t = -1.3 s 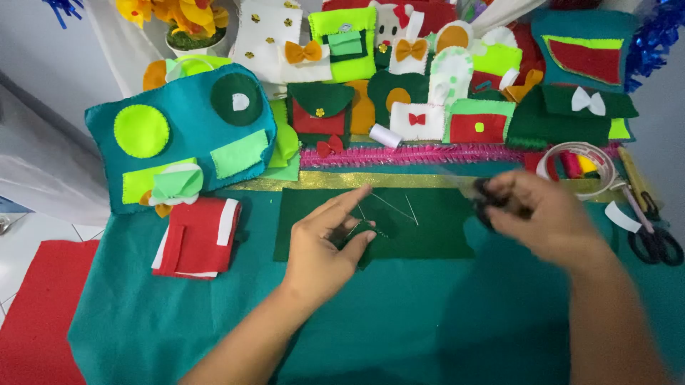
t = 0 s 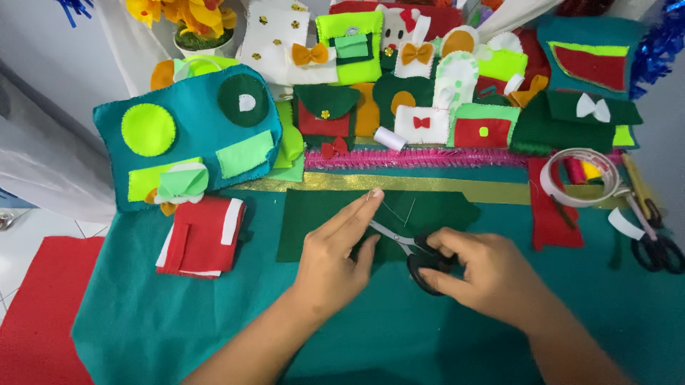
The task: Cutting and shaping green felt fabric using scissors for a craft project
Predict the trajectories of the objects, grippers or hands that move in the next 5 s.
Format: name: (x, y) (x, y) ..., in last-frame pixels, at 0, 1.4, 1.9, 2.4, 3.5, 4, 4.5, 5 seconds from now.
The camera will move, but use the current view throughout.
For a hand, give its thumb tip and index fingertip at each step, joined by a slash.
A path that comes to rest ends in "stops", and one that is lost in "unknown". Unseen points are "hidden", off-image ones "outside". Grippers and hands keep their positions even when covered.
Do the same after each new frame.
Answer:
black-handled scissors: (415, 251) (488, 205) (488, 205) (488, 205) (488, 205) (488, 205) (503, 201) (518, 196)
small stitched green felt piece: (362, 242) (394, 246) (511, 181) stops
needle with white thread: (405, 213) (396, 205) (399, 207) (370, 233) hidden (495, 256) (513, 255) (513, 255)
left hand: (376, 236)/(380, 194) (373, 229)/(349, 178) (351, 215)/(351, 188) (340, 226)/(352, 231) (353, 239)/(379, 186) (379, 237)/(371, 193) (322, 215)/(301, 182) (332, 219)/(332, 184)
right hand: (426, 275)/(426, 248) (418, 252)/(416, 249) (521, 176)/(525, 187) (409, 226)/(409, 224) (639, 232)/(626, 233) (506, 202)/(520, 205) (507, 212)/(519, 201) (547, 214)/(465, 204)

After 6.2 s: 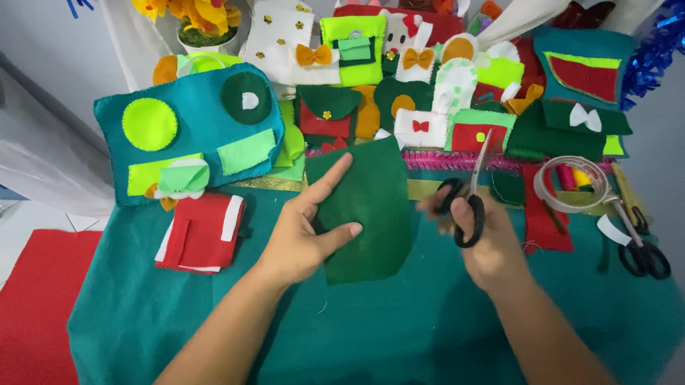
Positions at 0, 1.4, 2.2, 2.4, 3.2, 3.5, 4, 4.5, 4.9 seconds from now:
black-handled scissors: (469, 198) (532, 191) (571, 190) (584, 192) (484, 208) (472, 214) (415, 240) (465, 217) (556, 168)
large dark green felt sheet: (362, 212) (390, 259) (414, 183) (412, 174) (337, 229) (325, 237) (332, 244) (388, 267) (378, 274)
left hand: (359, 227)/(348, 151) (348, 281)/(402, 231) (344, 209)/(320, 149) (318, 187)/(321, 165) (238, 186)/(302, 149) (280, 180)/(318, 149) (331, 213)/(339, 166) (396, 269)/(378, 174) (375, 253)/(388, 213)
right hand: (456, 199)/(439, 207) (541, 201)/(477, 174) (556, 209)/(538, 166) (573, 206)/(550, 163) (447, 210)/(479, 175) (436, 224)/(463, 193) (398, 247)/(409, 215) (432, 237)/(450, 196) (529, 182)/(563, 170)

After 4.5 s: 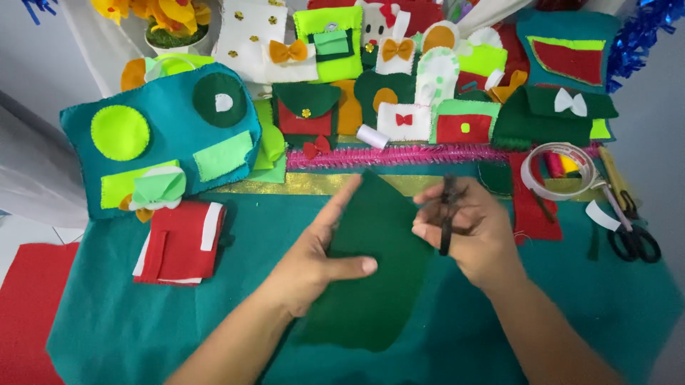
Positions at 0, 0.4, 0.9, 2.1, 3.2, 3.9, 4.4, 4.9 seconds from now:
black-handled scissors: (447, 212) (538, 156) (476, 188) (444, 267) (452, 264) (455, 264) (453, 270) (454, 270)
large dark green felt sheet: (372, 267) (363, 275) (367, 277) (340, 270) (344, 277) (345, 280) stops
left hand: (377, 271)/(356, 173) (358, 254)/(370, 212) (355, 259)/(376, 214) (317, 242)/(338, 226) (346, 259)/(352, 235) (347, 268)/(355, 243) (352, 276)/(361, 254) (350, 276)/(358, 255)
right hand: (416, 234)/(432, 191) (512, 172)/(546, 158) (435, 207)/(450, 179) (449, 294)/(432, 287) (453, 294)/(454, 284) (457, 296)/(459, 285) (458, 302)/(454, 291) (457, 306)/(459, 291)

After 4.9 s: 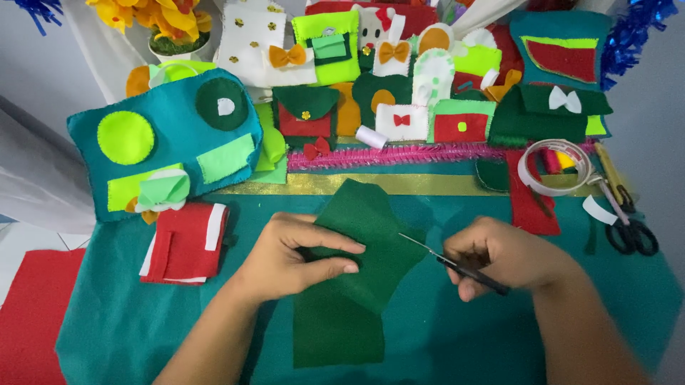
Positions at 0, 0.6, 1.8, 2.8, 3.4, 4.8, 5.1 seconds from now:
black-handled scissors: (455, 264) (453, 262) (438, 262) (434, 261) (434, 263) (427, 265) (427, 265)
large dark green felt sheet: (351, 276) (347, 278) (347, 287) (346, 287) (346, 290) stops
left hand: (354, 270)/(361, 249) (353, 269)/(360, 248) (361, 274)/(383, 248) (361, 279)/(382, 247) (359, 280)/(380, 253) (370, 292)/(393, 259) (370, 291)/(394, 257)
right hand: (458, 298)/(461, 284) (457, 295)/(464, 284) (429, 293)/(440, 280) (428, 290)/(437, 281) (429, 296)/(440, 284) (429, 291)/(442, 280) (428, 290)/(446, 279)

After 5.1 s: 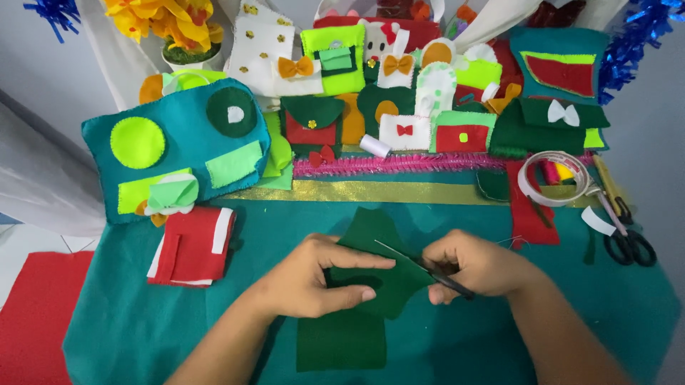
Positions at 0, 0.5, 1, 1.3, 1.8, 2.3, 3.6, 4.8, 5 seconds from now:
black-handled scissors: (428, 272) (428, 275) (424, 271) (423, 271) (423, 275) (421, 273) (436, 193) (442, 187) (442, 187)
large dark green felt sheet: (353, 297) (353, 298) (351, 299) (351, 301) (350, 300) (351, 301) (348, 264) (354, 254) (357, 260)
left hand: (373, 294)/(397, 262) (380, 307)/(404, 274) (380, 305)/(403, 273) (370, 293)/(394, 263) (380, 303)/(405, 270) (382, 302)/(406, 269) (338, 229)/(346, 192) (338, 227)/(352, 218) (348, 240)/(359, 232)
right hand: (429, 296)/(447, 286) (429, 297)/(429, 290) (422, 296)/(438, 283) (424, 293)/(436, 284) (425, 299)/(427, 292) (420, 296)/(430, 285) (429, 232)/(462, 177) (467, 193)/(456, 181) (385, 302)/(381, 281)

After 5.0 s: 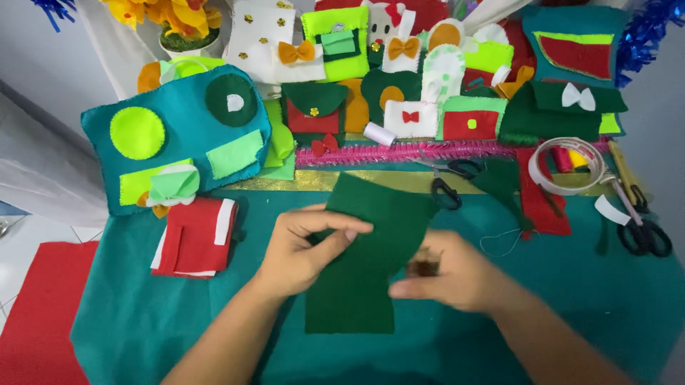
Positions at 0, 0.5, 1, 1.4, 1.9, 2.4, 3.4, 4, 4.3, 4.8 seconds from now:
large dark green felt sheet: (361, 255) (350, 216) (338, 237) (368, 270) (389, 223) (377, 245) stops
left hand: (352, 233)/(362, 225) (335, 220)/(316, 149) (295, 248)/(312, 173) (370, 261)/(378, 179) (276, 227)/(289, 155) (331, 240)/(335, 199) (411, 229)/(397, 195) (396, 203)/(394, 188) (396, 228)/(401, 187) (442, 329)/(501, 280)
right hand: (389, 296)/(385, 274) (437, 196)/(443, 189) (445, 200)/(463, 167) (429, 239)/(400, 184) (467, 202)/(481, 206) (522, 166)/(482, 162) (454, 197)/(472, 155) (450, 193)/(459, 180) (436, 199)/(435, 189) (468, 272)/(441, 334)

